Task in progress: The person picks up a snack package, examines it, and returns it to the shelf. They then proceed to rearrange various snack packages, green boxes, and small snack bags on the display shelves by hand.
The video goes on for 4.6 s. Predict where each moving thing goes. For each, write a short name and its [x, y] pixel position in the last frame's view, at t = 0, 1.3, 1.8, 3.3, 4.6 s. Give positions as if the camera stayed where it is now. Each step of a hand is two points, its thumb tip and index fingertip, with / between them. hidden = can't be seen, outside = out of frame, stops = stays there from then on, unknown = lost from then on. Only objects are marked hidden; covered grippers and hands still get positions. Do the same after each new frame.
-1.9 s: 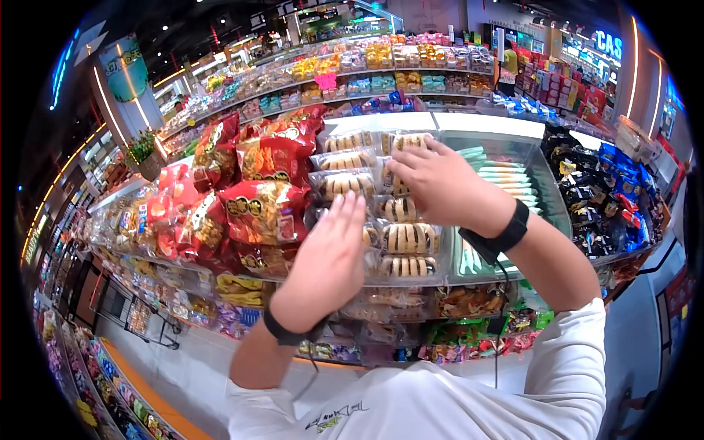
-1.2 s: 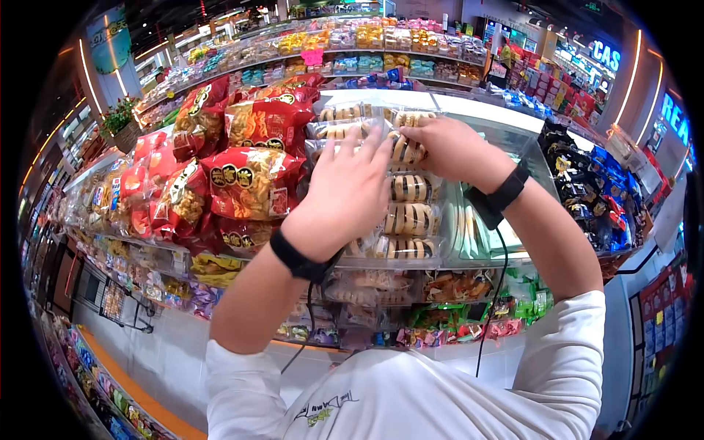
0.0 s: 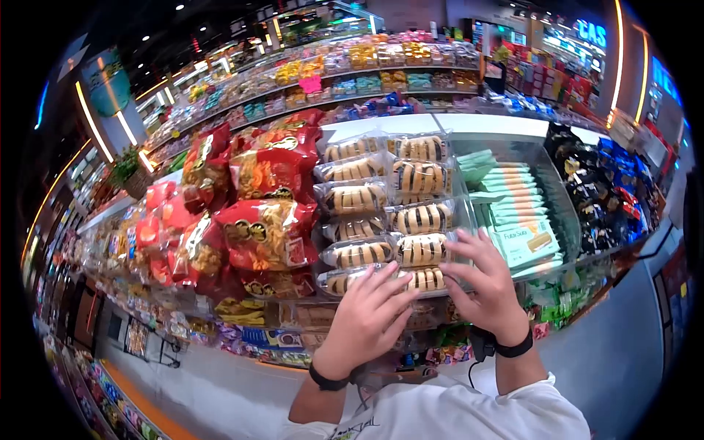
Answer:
left hand: [405, 312]/[414, 292] [353, 221]/[345, 185] [355, 215]/[347, 180] [516, 195]/[502, 172] [458, 148]/[461, 134]
right hand: [444, 280]/[443, 267] [517, 251]/[515, 236] [393, 198]/[383, 190] [519, 162]/[516, 155] [504, 196]/[501, 179]

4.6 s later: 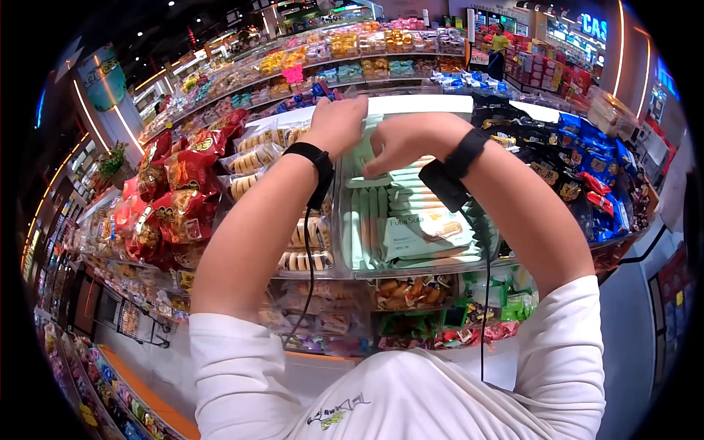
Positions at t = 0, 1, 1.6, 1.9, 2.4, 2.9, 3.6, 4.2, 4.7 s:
mint green snack packet: [427, 234] [407, 237] [376, 136] [369, 142] [366, 150] [372, 162] stops
left hand: [357, 132]/[359, 117] [345, 136]/[353, 140] [336, 141]/[352, 135] [350, 128]/[350, 128] [350, 140]/[348, 138] [359, 177]/[366, 124] [355, 165]/[358, 134] [355, 193]/[372, 123] [403, 258]/[403, 213]
right hand: [385, 178]/[391, 160] [433, 261]/[415, 214] [377, 144]/[378, 134] [372, 143]/[378, 141] [379, 151]/[392, 142] [386, 179]/[382, 134] [379, 162]/[381, 141] [417, 196]/[402, 135] [427, 284]/[432, 245]

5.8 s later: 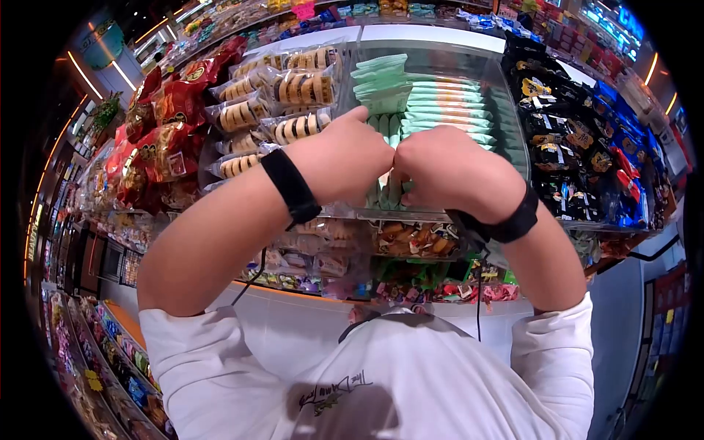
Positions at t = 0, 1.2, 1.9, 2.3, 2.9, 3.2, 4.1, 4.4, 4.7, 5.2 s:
black snack bag with yellow logo: [552, 152] [552, 152] [552, 152] [552, 152] [552, 152] [552, 152] [552, 152] [571, 157] [574, 154] [572, 163]
left hand: [348, 188]/[352, 178] [359, 174]/[355, 153] [363, 173]/[363, 158] [398, 212]/[410, 172] [421, 177]/[425, 161] [424, 181]/[425, 166] [529, 201]/[541, 171] [550, 160]/[553, 146] [553, 135]/[544, 130] [546, 138]/[539, 135]
right hand: [414, 196]/[406, 182] [398, 179]/[412, 161] [399, 181]/[411, 159] [445, 206]/[456, 158] [428, 197]/[426, 172] [425, 199]/[425, 169] [582, 196]/[597, 169] [578, 168]/[577, 152] [579, 141]/[575, 133] [566, 149]/[563, 134]

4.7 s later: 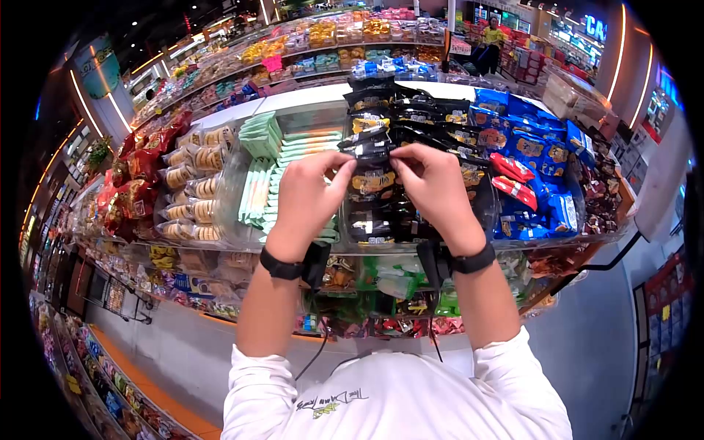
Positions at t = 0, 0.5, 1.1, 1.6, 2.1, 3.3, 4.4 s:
black snack bag with yellow logo: [372, 176] [361, 186] [348, 189] stops
left hand: [353, 165]/[349, 163] [355, 170]/[346, 169] [343, 193]/[348, 176] [356, 167]/[346, 133] [359, 223]/[354, 214] [350, 184]/[347, 159] [361, 225]/[361, 173]
right hand: [396, 161]/[395, 155] [390, 173]/[396, 159] [403, 192]/[390, 170] [378, 169]/[379, 134] [392, 227]/[383, 209] [395, 190]/[409, 160] [384, 221]/[382, 173]

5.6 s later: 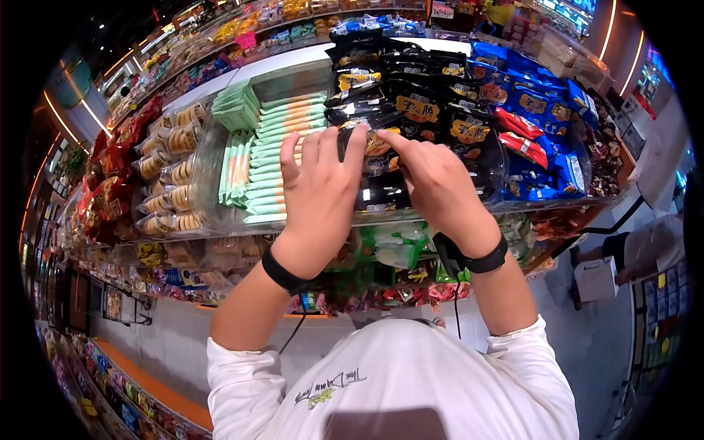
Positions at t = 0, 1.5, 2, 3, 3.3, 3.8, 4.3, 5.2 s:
left hand: [338, 171]/[360, 128] [380, 223]/[367, 161] [358, 136]/[345, 95] [356, 126]/[349, 71] [411, 135]/[420, 85] [429, 116]/[416, 93] [425, 122]/[419, 90] [409, 185]/[449, 173]
right hand: [409, 171]/[382, 133] [384, 198]/[389, 148] [367, 146]/[360, 98] [413, 141]/[414, 101] [473, 135]/[470, 114] [472, 134]/[477, 124] [476, 141]/[471, 110] [478, 168]/[476, 106]

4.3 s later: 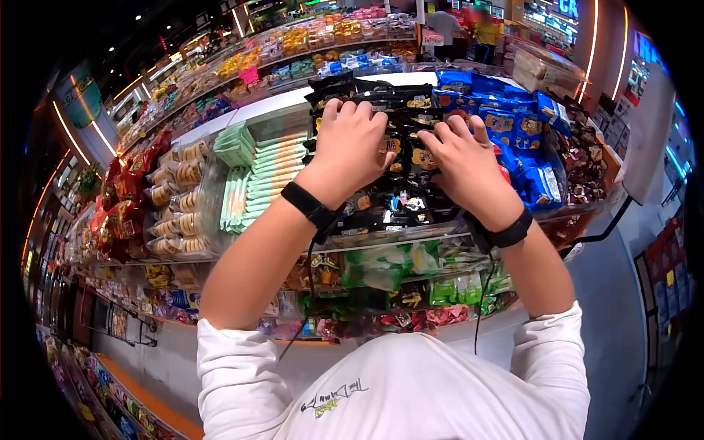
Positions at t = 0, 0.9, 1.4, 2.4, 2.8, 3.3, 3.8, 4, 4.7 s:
black snack bag with yellow logo: hidden hidden [344, 193] [329, 270] [283, 289] [301, 235] [348, 168] [338, 167] [325, 153]
black snack bag with yellow logo: [326, 159] [326, 159] [326, 159] [326, 159] [325, 165] [411, 163] [471, 238] [467, 235] [340, 187]
left hand: [387, 154]/[380, 126] [371, 210]/[404, 197] [333, 219]/[323, 192] [323, 291]/[315, 255] [282, 312]/[266, 285] [297, 258]/[284, 231] [344, 178]/[337, 148] [334, 166]/[318, 147] [309, 207]/[310, 190]
right hand: [438, 166]/[428, 138] [436, 190]/[426, 134] [365, 212]/[369, 188] [388, 252]/[383, 228] [343, 172]/[332, 151] [438, 156]/[438, 130] [486, 238]/[489, 212] [483, 235]/[484, 207] [347, 177]/[347, 164]

